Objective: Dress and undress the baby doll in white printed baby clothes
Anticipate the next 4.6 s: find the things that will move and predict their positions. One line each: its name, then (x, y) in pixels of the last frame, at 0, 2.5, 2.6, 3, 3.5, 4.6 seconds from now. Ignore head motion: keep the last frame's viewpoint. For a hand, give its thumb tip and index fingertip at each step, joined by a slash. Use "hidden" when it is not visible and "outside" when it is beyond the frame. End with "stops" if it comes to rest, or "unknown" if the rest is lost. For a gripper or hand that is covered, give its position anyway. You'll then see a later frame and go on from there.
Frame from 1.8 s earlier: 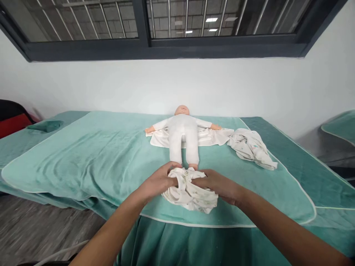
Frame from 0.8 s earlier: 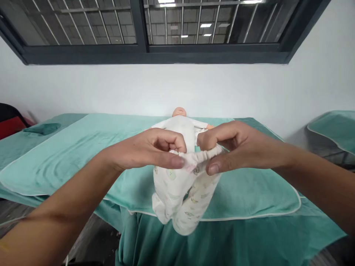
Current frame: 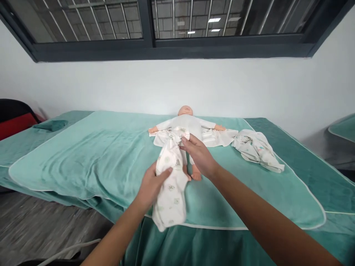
baby doll with white cloth body: (186, 126) (181, 119) (173, 119) (145, 120) stops
white baby pants with green bear print: (171, 181) (155, 147) (155, 147) (155, 147) (158, 159) (194, 151)
white baby top with faint print: (214, 137) (214, 137) (214, 137) (214, 137) (193, 137) (200, 149)
left hand: (173, 167)/(171, 164) (180, 123)/(180, 125) (167, 118)/(170, 122) (138, 124)/(142, 130) (159, 143)/(157, 141) (195, 162)/(186, 139)

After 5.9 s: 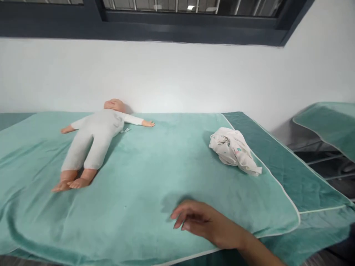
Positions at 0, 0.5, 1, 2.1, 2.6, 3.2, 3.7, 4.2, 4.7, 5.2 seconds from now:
white baby top with teal print: (229, 146) (229, 144) (194, 145) (177, 166) (175, 158) (177, 155) (178, 156) (163, 145) (173, 146) (170, 152)
white baby pants with teal print: (243, 157) (237, 151) (188, 124) (167, 137) (211, 156) (244, 170) (237, 171) stops
right hand: (183, 222)/(175, 218) (239, 153)/(236, 147) (196, 118)/(189, 114) (171, 149)/(170, 134) unknown

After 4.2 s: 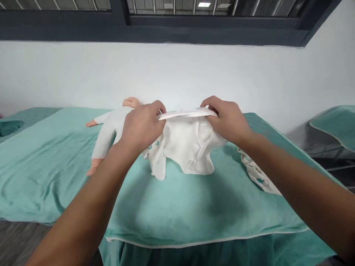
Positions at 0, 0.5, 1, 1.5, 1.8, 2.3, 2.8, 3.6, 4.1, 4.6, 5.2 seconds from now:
white baby top with teal print: (184, 140) (192, 142) (184, 148) (185, 152) (184, 151) (184, 150) (185, 149) (190, 151) (185, 151) (185, 152) (191, 150)
left hand: (160, 117)/(164, 115) (154, 122)/(153, 123) (178, 148)/(180, 144) (176, 134)/(174, 127) (175, 134)/(172, 130) (179, 136)/(173, 130) (182, 157)/(180, 148) (180, 158)/(180, 153) (157, 151)/(161, 145) (153, 146)/(152, 144) (156, 148)/(156, 144)
right hand: (205, 115)/(195, 112) (236, 118)/(226, 119) (186, 149)/(182, 144) (192, 140)/(193, 132) (187, 134)/(190, 131) (187, 135)/(191, 130) (203, 169)/(196, 161) (218, 164)/(217, 170) (209, 143)/(208, 140) (219, 144)/(218, 144) (164, 134)/(169, 129)

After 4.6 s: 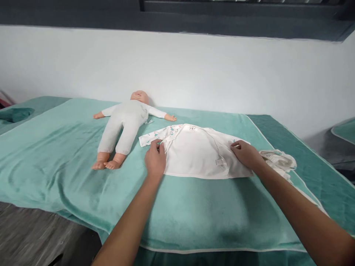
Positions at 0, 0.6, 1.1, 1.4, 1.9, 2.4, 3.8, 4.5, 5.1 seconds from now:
white baby top with teal print: (193, 152) (200, 151) (206, 150) (208, 150) (207, 150) (209, 151) (199, 150) (200, 152) (193, 151)
left hand: (161, 144)/(160, 141) (165, 146)/(165, 141) (164, 165)/(168, 159) (178, 169)/(179, 167) (185, 166)/(188, 165) (164, 168)/(173, 158) (155, 142)/(148, 133) (166, 163)/(169, 165) (217, 179)/(214, 171)
right hand: (232, 147)/(230, 146) (173, 132)/(178, 127) (187, 131)/(188, 127) (184, 133)/(186, 130) (186, 129)/(187, 128) (184, 134)/(185, 130) (170, 140)/(167, 133) (170, 143)/(173, 134) (219, 136)/(224, 137)

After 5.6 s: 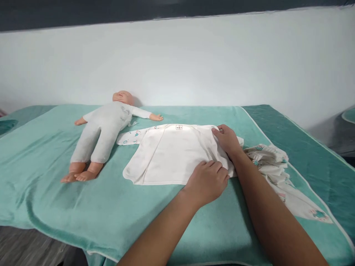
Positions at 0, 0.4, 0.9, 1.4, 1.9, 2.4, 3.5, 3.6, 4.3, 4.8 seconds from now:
baby doll with white cloth body: (109, 119) (109, 119) (109, 119) (109, 119) (108, 118) (118, 117) (185, 150) (185, 149) (186, 151) (188, 153)
white baby top with teal print: (179, 154) (179, 154) (177, 154) (177, 154) (177, 154) (177, 154) (177, 154) (177, 154) (157, 159) (156, 159)
left hand: (226, 175)/(221, 178) (238, 187)/(227, 182) (235, 181)/(224, 182) (209, 168)/(208, 173) (97, 128)/(92, 122) (96, 115)/(108, 120) (160, 142)/(166, 148) (158, 140)/(164, 147) (141, 134)/(140, 132) (132, 130)/(132, 133)
right hand: (213, 128)/(215, 132) (214, 136)/(215, 137) (215, 132)/(211, 126) (200, 141)/(202, 130) (129, 104)/(139, 104) (117, 94)/(130, 93) (145, 134)/(148, 129) (147, 136)/(148, 131) (147, 130)/(160, 129) (151, 133)/(163, 132)

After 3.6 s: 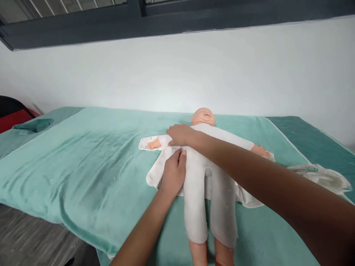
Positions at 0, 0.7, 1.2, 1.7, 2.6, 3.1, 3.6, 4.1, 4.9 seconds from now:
baby doll with white cloth body: (206, 160) (210, 164) (212, 165) (210, 165) (211, 152) (207, 148) (206, 149) (201, 154) (200, 154)
white baby top with teal print: (162, 164) (177, 169) (177, 168) (177, 171) (178, 170) (177, 169) (179, 170) (184, 161) (233, 180)
left hand: (185, 151)/(189, 157) (164, 141)/(163, 140) (156, 137)/(156, 140) (170, 139)/(170, 141) (180, 132)/(177, 134) (183, 130)/(181, 130) (187, 124)/(185, 123) (214, 127)/(208, 128) (234, 131)/(234, 127)
right hand: (169, 144)/(170, 138) (172, 139)/(183, 138) (175, 142)/(186, 141) (176, 139)/(180, 137) (235, 136)/(234, 136) (231, 137)/(230, 131) (222, 136)/(230, 128) (214, 140)/(216, 129) (215, 142)/(216, 142)

